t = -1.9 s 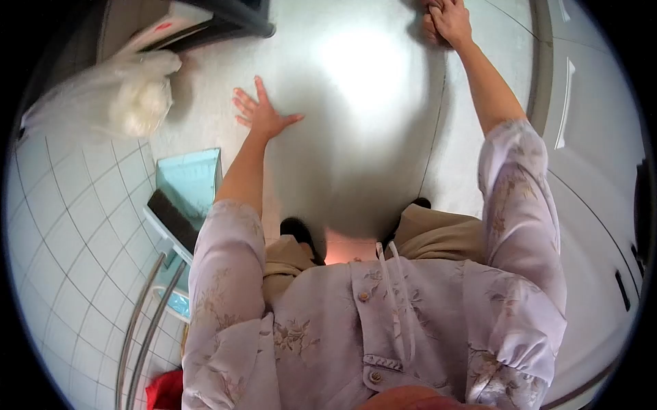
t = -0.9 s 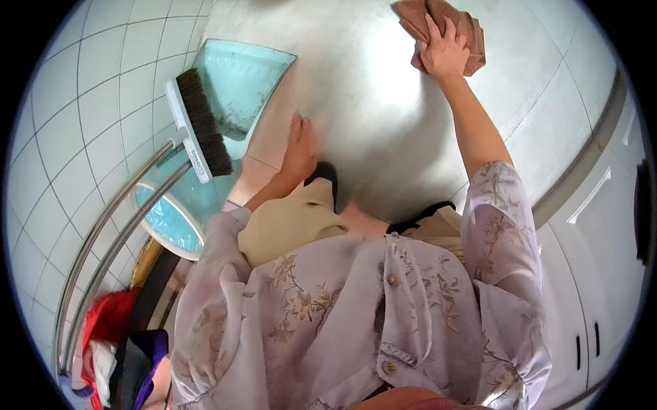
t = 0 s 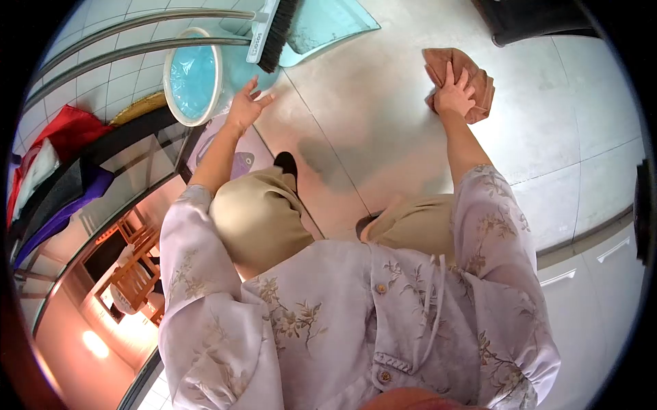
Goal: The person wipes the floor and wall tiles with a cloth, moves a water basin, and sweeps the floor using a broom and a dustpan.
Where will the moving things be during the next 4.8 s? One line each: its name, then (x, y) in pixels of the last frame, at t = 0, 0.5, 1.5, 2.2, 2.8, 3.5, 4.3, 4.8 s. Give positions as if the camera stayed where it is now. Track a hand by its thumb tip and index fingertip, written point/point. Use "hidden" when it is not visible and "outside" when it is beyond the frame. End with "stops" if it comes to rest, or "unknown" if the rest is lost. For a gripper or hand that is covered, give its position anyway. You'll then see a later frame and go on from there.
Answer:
brown cloth: (459, 84) (455, 83) (340, 57) (288, 23) (383, 43) (416, 70) (286, 70) (296, 86)
light blue dustpan and broom set: (306, 29) (309, 18) outside outside outside outside outside hidden
left hand: (275, 95)/(254, 76) (274, 40)/(262, 34) (298, 43)/(269, 24) (289, 106)/(276, 79) (295, 112)/(284, 76) unknown
right hand: (441, 88)/(449, 63) (437, 86)/(449, 67) (324, 73)/(321, 54) (280, 30)/(276, 16) (375, 48)/(379, 28) (398, 67)/(411, 54) (285, 87)/(277, 69) (291, 95)/(292, 87)

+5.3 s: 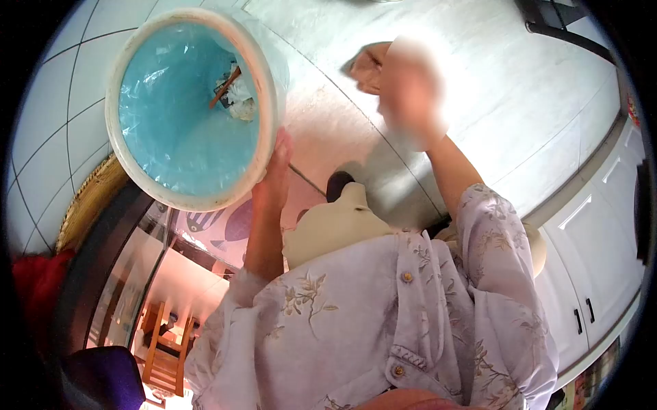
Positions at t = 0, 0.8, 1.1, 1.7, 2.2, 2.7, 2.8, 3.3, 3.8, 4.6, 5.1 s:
brown cloth: (378, 70) (340, 67) (340, 39) (314, 77) (309, 62) (356, 102) (395, 81) (398, 108) (446, 105) (507, 96) (493, 93)
light blue bin with white rim and liner: (197, 107) (200, 109) (210, 115) (192, 151) (197, 153) (196, 110) (209, 103) (218, 84) stops
left hand: (281, 145)/(271, 130) (213, 212)/(214, 191) (204, 218)/(200, 209) (218, 272)/(212, 257) (224, 268)/(212, 261) (226, 200)/(230, 183) (232, 190)/(240, 173) (258, 174)/(260, 149) (372, 145)/(378, 116) unknown
right hand: (392, 95)/(379, 69) (341, 91)/(323, 71) (322, 54)/(306, 36) (279, 100)/(265, 85) (284, 100)/(267, 91) (359, 128)/(336, 107) (394, 96)/(381, 73) (409, 134)/(397, 106) (448, 110)/(451, 95) (535, 99)/(528, 84) (484, 105)/(487, 84)

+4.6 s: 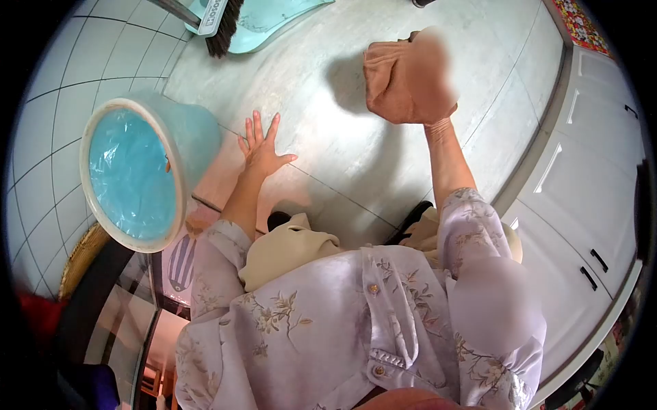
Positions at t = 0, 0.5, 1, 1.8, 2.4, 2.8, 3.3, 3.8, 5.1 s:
brown cloth: (402, 82) (383, 86) (368, 39) (419, 60) (339, 155) (402, 71) (289, 147) (325, 66) (438, 84)
right hand: (434, 70)/(419, 59) (378, 102)/(374, 81) (357, 51)/(354, 30) (415, 72)/(417, 54) (346, 163)/(340, 149) (400, 91)/(393, 70) (299, 163)/(284, 151) (316, 76)/(317, 56) (436, 93)/(432, 74)

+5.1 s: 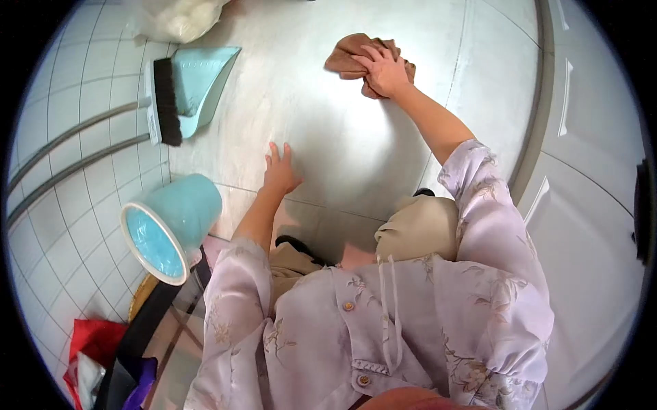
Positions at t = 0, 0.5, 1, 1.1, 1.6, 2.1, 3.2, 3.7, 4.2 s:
brown cloth: (368, 64) (440, 103) (503, 174) (499, 191) (523, 120) (477, 9) (516, 170) (502, 161) (498, 129)
left hand: (301, 181)/(285, 144) (301, 179)/(284, 144) (352, 133)/(333, 98) (360, 124)/(346, 85) (371, 128)/(361, 77) (369, 131)/(360, 79) (371, 132)/(363, 80) (366, 133)/(363, 85) (363, 133)/(362, 87)
right hand: (370, 75)/(356, 57) (439, 118)/(434, 96) (496, 172)/(512, 168) (495, 182)/(509, 185) (518, 111)/(530, 110) (469, 2)/outside (513, 161)/(519, 156) (493, 158)/(505, 151) (519, 125)/(513, 111)

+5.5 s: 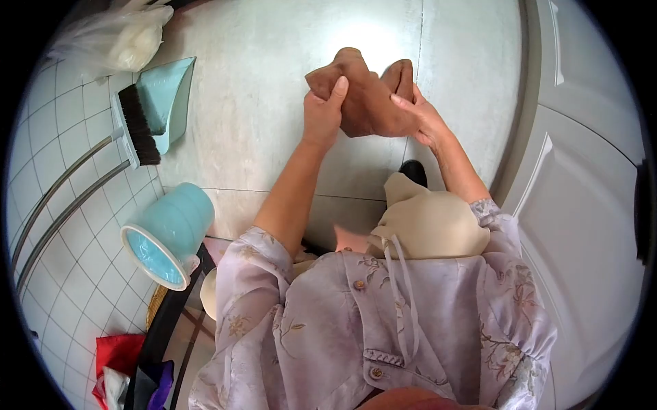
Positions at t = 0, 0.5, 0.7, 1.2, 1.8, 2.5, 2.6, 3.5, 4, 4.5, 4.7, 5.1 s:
brown cloth: (365, 97) (385, 101) (394, 74) (373, 66) (378, 93) (376, 104) (375, 104) (389, 88) outside (365, 83) (367, 83) (364, 60)
left hand: (340, 76)/(344, 76) (385, 103)/(383, 85) (363, 66)/(353, 47) (373, 115)/(356, 104) (361, 138)/(358, 137) (360, 144)/(351, 134) (355, 139)/(343, 127) (365, 121)/(357, 113) (216, 24)/(215, 6) (308, 149)/(313, 143) (310, 144)/(313, 138) (289, 56)/(276, 40)
right hand: (394, 94)/(398, 82) (427, 120)/(392, 94) (447, 78)/(421, 57) (402, 108)/(407, 104) (410, 128)/(404, 128) (409, 94)/(414, 89) (392, 69)/(395, 59) (463, 43)/(453, 27) unknown

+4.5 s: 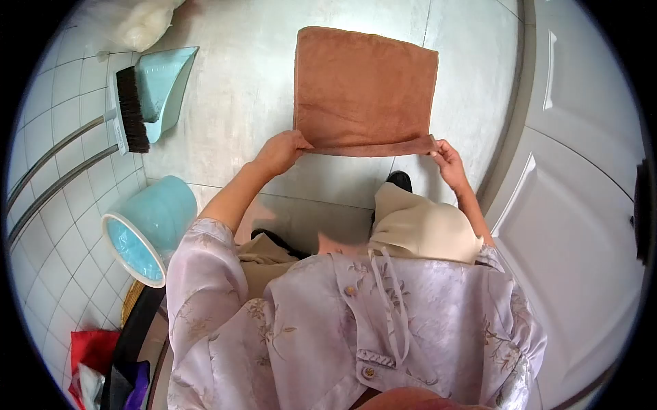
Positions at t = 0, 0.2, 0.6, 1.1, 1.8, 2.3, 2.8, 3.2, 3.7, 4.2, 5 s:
brown cloth: (364, 92) (365, 92) (367, 70) (363, 70) (367, 68) (366, 69) (413, 51) (363, 92) (366, 97) (354, 103) (351, 105)
left hand: (302, 151)/(307, 146) (304, 146)/(308, 141) (295, 57)/(284, 40) (336, 88)/(329, 61) (356, 87)/(355, 60) (365, 115)/(368, 72) (391, 67)/(362, 34) (325, 98)/(332, 88) (336, 124)/(329, 105) (333, 113)/(326, 105) (320, 120)/(304, 114)
right hand: (432, 152)/(430, 149) (429, 153)/(429, 152) (441, 67)/(448, 62) (371, 83)/(378, 58) (397, 89)/(411, 66) (414, 78)/(415, 81) (430, 69)/(423, 43) (382, 112)/(384, 100) (385, 113)/(397, 107) (354, 81)/(352, 62) (266, 85)/(268, 81)

